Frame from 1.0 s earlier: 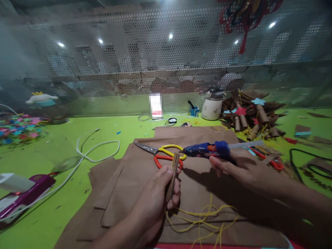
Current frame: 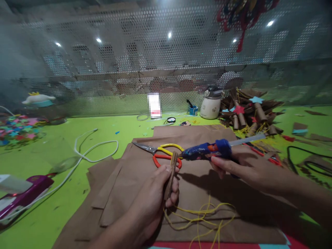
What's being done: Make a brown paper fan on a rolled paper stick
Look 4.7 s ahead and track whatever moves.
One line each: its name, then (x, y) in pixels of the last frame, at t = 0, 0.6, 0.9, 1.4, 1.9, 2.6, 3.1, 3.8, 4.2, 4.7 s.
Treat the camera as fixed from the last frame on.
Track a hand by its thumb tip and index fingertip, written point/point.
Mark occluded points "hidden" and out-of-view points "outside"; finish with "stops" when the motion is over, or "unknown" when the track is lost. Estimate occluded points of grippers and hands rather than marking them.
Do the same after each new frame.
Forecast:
blue hot glue gun: (210, 151) (208, 144) (211, 138) (199, 138) (227, 159) stops
pleated brown paper fan: (171, 176) (172, 176) (172, 176) (175, 175) (177, 184) (177, 176) (180, 188) (178, 186) (177, 181) (177, 179)
yellow string: (201, 219) (201, 219) (203, 220) (202, 232) outside (202, 246) outside outside outside (202, 248)
left hand: (172, 166)/(180, 172) (172, 166)/(180, 172) (174, 167)/(181, 172) (179, 169)/(184, 174) (182, 176)/(183, 181) (184, 181)/(186, 178) (188, 182)/(187, 186) (183, 178)/(184, 184) (183, 178)/(185, 177) (182, 178)/(185, 174)
right hand: (212, 161)/(221, 175) (211, 153)/(219, 166) (210, 144)/(207, 139) (201, 137)/(199, 132) (181, 165)/(179, 145) (189, 155)/(186, 142) (183, 162)/(181, 145) (187, 157)/(185, 141) (185, 160)/(186, 143) (196, 152)/(193, 137)

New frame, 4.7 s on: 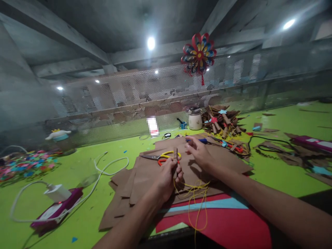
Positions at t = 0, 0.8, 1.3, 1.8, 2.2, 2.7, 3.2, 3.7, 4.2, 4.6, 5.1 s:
pleated brown paper fan: (176, 163) (171, 159) (168, 157) (165, 156) (163, 155) (169, 158) (180, 160) (189, 159) (188, 167) (189, 165) (192, 149)
yellow string: (196, 198) (195, 200) (194, 195) (195, 198) (196, 194) (197, 193) (196, 197) (197, 198) (199, 205) (201, 206) (204, 206)
left hand: (179, 161)/(181, 160) (183, 161)/(179, 160) (183, 162)/(174, 158) (183, 161)/(174, 156) (173, 155)/(170, 157) (170, 155)/(175, 153) (183, 160)/(185, 160) (177, 157)/(178, 162) (157, 144)/(157, 152) (137, 143)/(134, 151) (159, 145)/(164, 147)
right hand: (185, 146)/(183, 139) (176, 159)/(177, 163) (179, 156)/(184, 166) (179, 158)/(182, 168) (186, 145)/(192, 155) (190, 144)/(197, 149) (181, 155)/(178, 144) (185, 152)/(179, 139) (186, 166)/(174, 156) (188, 163)/(175, 153) (193, 150)/(179, 137)

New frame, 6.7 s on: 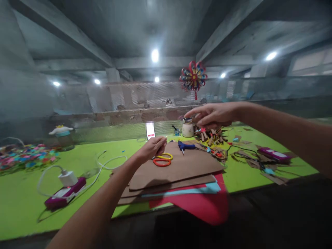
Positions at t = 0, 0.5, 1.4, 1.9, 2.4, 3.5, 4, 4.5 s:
pleated brown paper fan: (192, 122) (196, 129) (206, 160) (180, 164) (172, 166) (169, 163) (167, 164) (164, 167)
yellow string: (174, 136) (165, 132) (178, 196) (188, 198) (181, 205) (178, 201) (180, 203) (182, 204)
left hand: (168, 138)/(163, 146) (147, 137)/(141, 146) (114, 172)/(121, 157) (177, 166)/(180, 165) (162, 169)/(165, 159) (170, 165)/(168, 162) (160, 162)/(161, 157) (158, 160)/(159, 155)
right hand: (198, 127)/(185, 119) (200, 137)/(182, 126) (203, 166)/(194, 144) (181, 171)/(170, 150) (184, 171)/(179, 173) (178, 165)/(176, 167) (198, 145)/(198, 147) (235, 170)/(230, 157)

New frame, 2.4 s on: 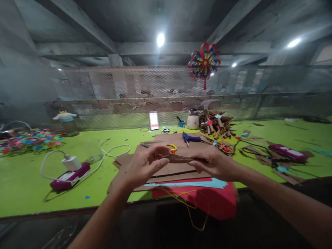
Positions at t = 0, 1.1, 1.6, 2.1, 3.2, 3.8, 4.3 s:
pleated brown paper fan: (179, 158) (176, 155) (173, 156) (170, 158) (169, 158) (145, 169) (151, 172)
yellow string: (188, 201) (185, 196) (187, 198) (189, 199) (183, 197) (173, 207) (163, 217)
left hand: (168, 161)/(171, 151) (176, 157)/(174, 154) (166, 153)/(166, 149) (163, 151)/(164, 146) (170, 157)/(170, 154) (142, 166)/(143, 163) (149, 164)/(155, 160)
right hand: (192, 164)/(186, 166) (185, 158)/(183, 160) (209, 138)/(208, 140) (250, 167)/(245, 152) (175, 170)/(174, 169) (155, 197)/(151, 196) unknown

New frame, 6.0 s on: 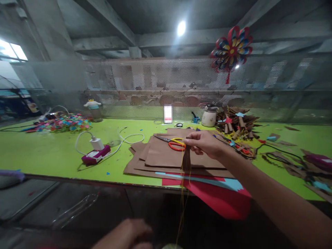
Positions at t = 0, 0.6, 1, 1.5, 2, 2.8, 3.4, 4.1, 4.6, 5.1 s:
pleated brown paper fan: (187, 158) (191, 151) (192, 152) (193, 153) (196, 151) (193, 145) (190, 142) (193, 136) (194, 136) (192, 141)
yellow string: (184, 194) (187, 185) (188, 176) (190, 175) (192, 172) (191, 167) (187, 168) (190, 166) (191, 165) (192, 163)
left hand: (153, 232)/(157, 225) (192, 145)/(194, 152) (195, 153)/(196, 156) (192, 150)/(190, 155) (194, 146)/(197, 143) (194, 144)/(197, 146) (193, 142)/(194, 145) (194, 144)/(194, 144) (194, 144)/(194, 142) (189, 134)/(197, 141)
right hand: (183, 141)/(188, 146) (190, 137)/(193, 141) (190, 139)/(193, 142) (193, 140)/(195, 143) (197, 138)/(198, 141) (195, 135)/(192, 136) (190, 138)/(191, 142) (193, 138)/(192, 138) (193, 139)/(193, 137) (199, 133)/(197, 132)

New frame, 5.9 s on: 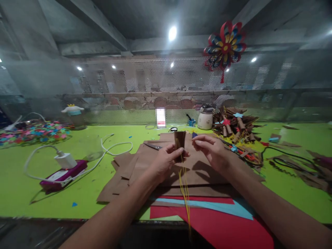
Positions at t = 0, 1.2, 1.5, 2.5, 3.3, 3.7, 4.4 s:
pleated brown paper fan: (180, 145) (191, 154) (192, 155) (188, 153) (187, 157) stops
yellow string: (185, 190) (191, 202) (191, 201) (186, 199) (186, 202) (185, 201) (186, 194)
left hand: (185, 149)/(185, 149) (194, 163)/(191, 166) (191, 155)/(196, 162) (189, 153)/(190, 161) (191, 158)/(192, 159) (190, 156)/(187, 166) (186, 154)/(182, 165)
right hand: (195, 143)/(194, 142) (196, 138)/(199, 144) (197, 139)/(199, 143) (201, 139)/(198, 138) (191, 152)/(189, 152) (192, 154)/(187, 153) (195, 146)/(192, 145)

